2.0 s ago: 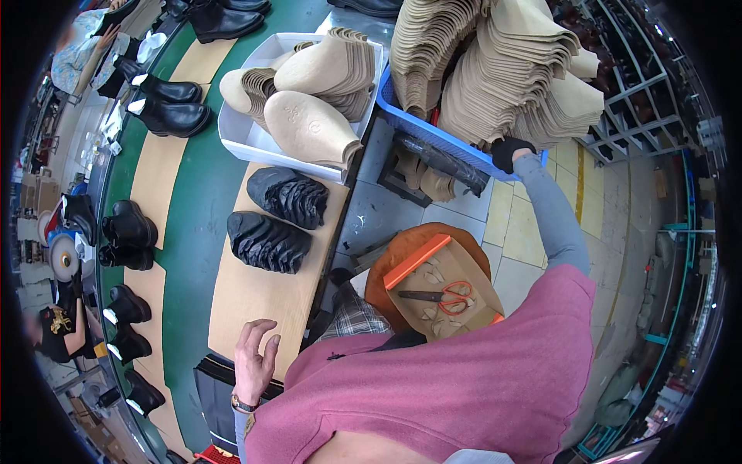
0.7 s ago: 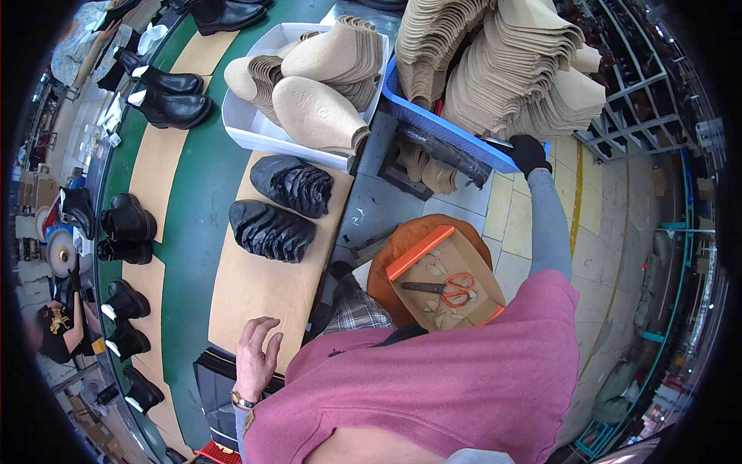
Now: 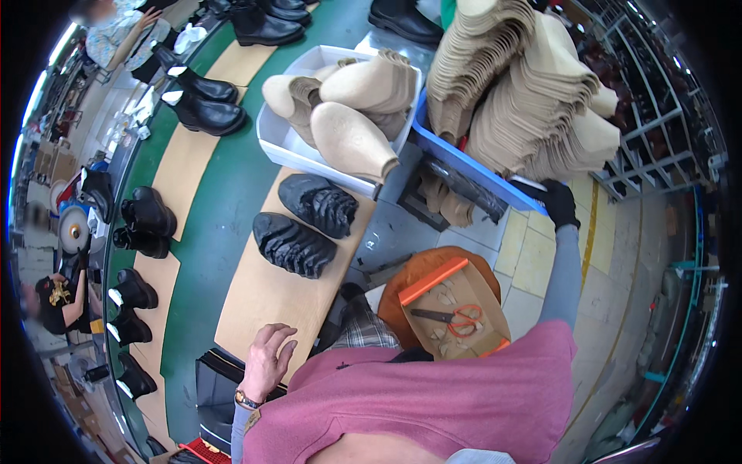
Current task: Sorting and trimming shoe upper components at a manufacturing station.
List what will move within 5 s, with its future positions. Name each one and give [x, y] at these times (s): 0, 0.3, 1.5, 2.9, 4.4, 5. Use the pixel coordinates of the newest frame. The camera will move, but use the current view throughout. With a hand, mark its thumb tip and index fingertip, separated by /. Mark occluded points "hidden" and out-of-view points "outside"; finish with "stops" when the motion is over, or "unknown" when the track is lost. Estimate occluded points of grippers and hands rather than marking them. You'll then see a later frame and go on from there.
smartphone: [527, 183] [527, 192] [338, 52] [365, 47] hidden hidden
left hand: [293, 345]/[293, 333] [293, 347]/[290, 335] [257, 348]/[251, 339] [255, 353]/[246, 343] [241, 460]/[237, 456] [246, 463]/[245, 460]
right hand: [540, 194]/[542, 185] [548, 203]/[548, 194] [350, 39]/[348, 37] [355, 28]/[356, 20] [208, 387]/[190, 389] [213, 382]/[196, 385]

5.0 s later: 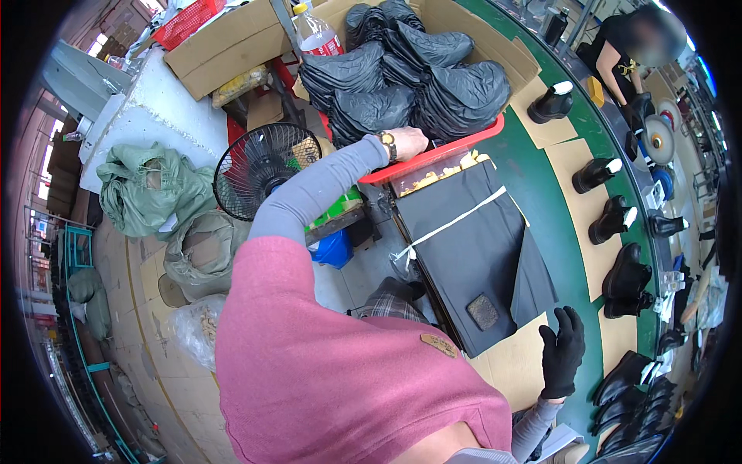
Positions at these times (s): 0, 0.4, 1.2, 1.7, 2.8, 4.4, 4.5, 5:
small white-capped bottle: hidden hidden [492, 308] [484, 302] [594, 426] hidden hidden hidden
left hand: [408, 152]/[411, 153] [447, 158]/[460, 152] [435, 143]/[430, 142] [396, 134]/[397, 131] [546, 387]/[576, 388] [507, 311]/[531, 292] [490, 266]/[503, 237] [345, 133]/[340, 135]
right hand: [546, 330]/[562, 312] [540, 321]/[569, 294] [470, 314]/[478, 303] [472, 316]/[480, 307] [587, 427]/[584, 431] [588, 416]/[598, 422] [597, 404]/[610, 405] [587, 320]/[610, 304]

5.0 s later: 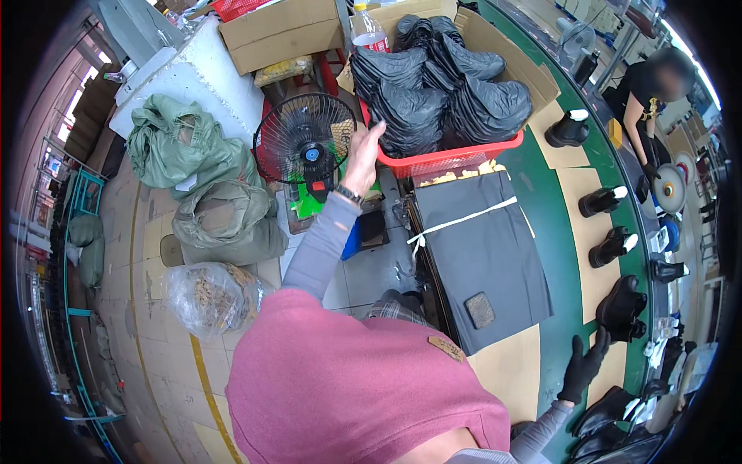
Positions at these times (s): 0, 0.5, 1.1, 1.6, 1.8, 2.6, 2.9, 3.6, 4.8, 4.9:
large stack of black shoe inserts: [412, 118] [412, 118] [396, 119] [393, 112] [396, 114] [415, 88] [426, 82] [560, 372] hidden hidden
left hand: [381, 121]/[376, 125] [381, 128]/[379, 132] [400, 146]/[389, 130] [389, 131]/[390, 128] [383, 134]/[384, 133] [373, 133]/[388, 125] [369, 141]/[395, 134] [547, 345]/[546, 343] [434, 208]/[439, 200] [416, 199]/[420, 192]
right hand: [580, 341]/[603, 328] [541, 269]/[562, 240] [383, 112]/[398, 77] [388, 108]/[397, 86] [390, 110]/[402, 88] [386, 118]/[384, 98] [386, 161]/[380, 125] [522, 404]/[554, 403] [418, 139]/[420, 123] [386, 136]/[389, 126]

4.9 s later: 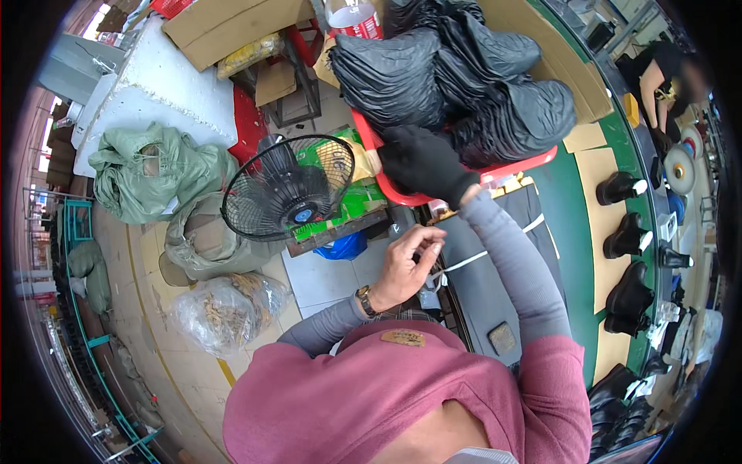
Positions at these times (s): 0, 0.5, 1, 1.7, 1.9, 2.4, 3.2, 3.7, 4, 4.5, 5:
thin stack of black shoe inserts: [397, 157] [401, 159] [418, 150] [426, 135] [478, 133] [600, 302] [541, 413] [526, 387] [526, 384] [524, 379] [523, 375]
small stack of black shoe inserts: hidden hidden hidden hidden [424, 165] [436, 153] [461, 134] [577, 316] [580, 401] [568, 412] [535, 400]
left hand: [439, 246]/[442, 236] [400, 202]/[391, 180] [403, 205]/[400, 185] [391, 190]/[390, 174] [400, 166]/[398, 150] [418, 144]/[415, 135] [412, 127]/[410, 95] [565, 285]/[578, 257] [554, 386]/[572, 355] [518, 415]/[545, 406] [510, 372]/[544, 360]
right hand: [393, 160]/[394, 142] [390, 169]/[392, 154] [393, 166]/[388, 146] [431, 128]/[445, 100] [482, 144]/[509, 109] [612, 334]/[638, 324] [523, 424]/[531, 431] [505, 410]/[524, 404] [543, 420]/[564, 416] [535, 416]/[559, 408] [508, 407]/[537, 406]

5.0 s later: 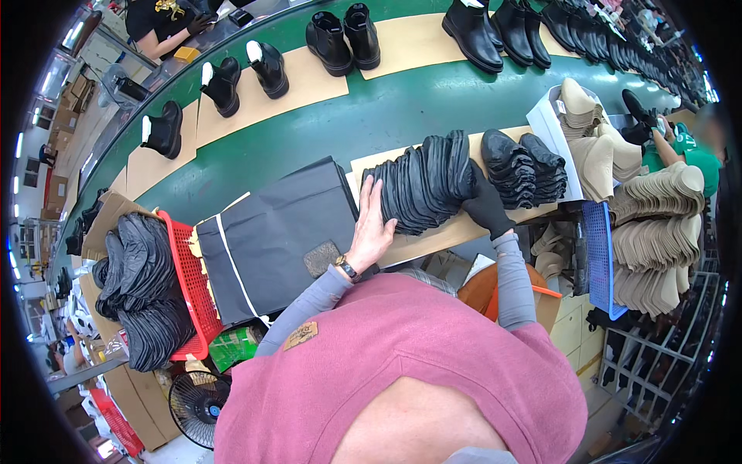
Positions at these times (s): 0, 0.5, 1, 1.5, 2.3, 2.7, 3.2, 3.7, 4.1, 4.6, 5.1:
nested stack of black shoe inserts: [543, 167] [543, 167] [543, 167] [539, 158] [362, 131] [189, 268] [174, 328] [161, 333] [162, 334] [158, 330] [143, 270]
left hand: [394, 222]/[378, 179] [393, 223]/[384, 176] [399, 206]/[392, 160] [402, 220]/[399, 176] [366, 227]/[371, 146] [213, 285]/[203, 243] [166, 354]/[169, 333] [171, 339]/[162, 349] [168, 340]/[166, 352] [172, 341]/[160, 360] [221, 298]/[216, 297]
right hand: [470, 199]/[472, 156] [454, 206]/[461, 169] [560, 194]/[554, 153] [543, 184]/[535, 165] [434, 191]/[414, 172] [204, 280]/[134, 200] [156, 333]/[135, 308] [148, 326]/[129, 308] [154, 324]/[131, 310] [156, 313]/[134, 295] [129, 249]/[113, 216]

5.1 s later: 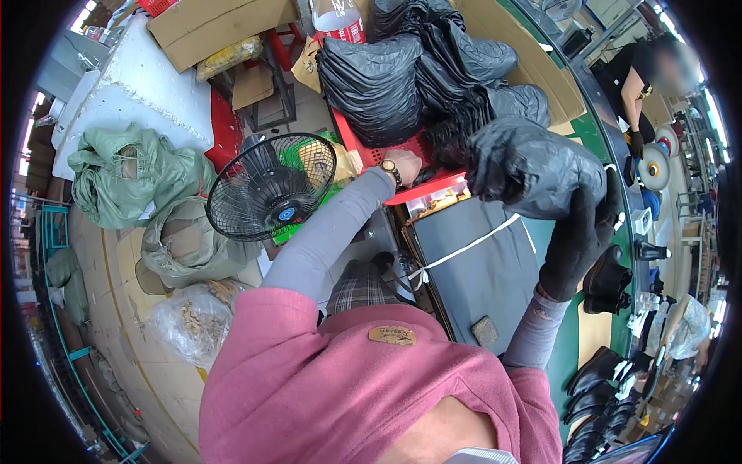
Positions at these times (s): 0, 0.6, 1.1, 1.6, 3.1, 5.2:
nested stack of black shoe inserts: [533, 168] [551, 181] [413, 140] [417, 142] [412, 145] [405, 150]
left hand: [408, 181]/[406, 171] [490, 255]/[491, 242] [457, 265]/[463, 250] [408, 175]/[410, 114] [398, 177]/[387, 131] [416, 169]/[403, 126]
right hand: [580, 189]/[607, 169] [593, 206]/[614, 185] [437, 139]/[466, 109] [424, 136]/[445, 111] [416, 172]/[422, 151] [426, 175]/[423, 174]

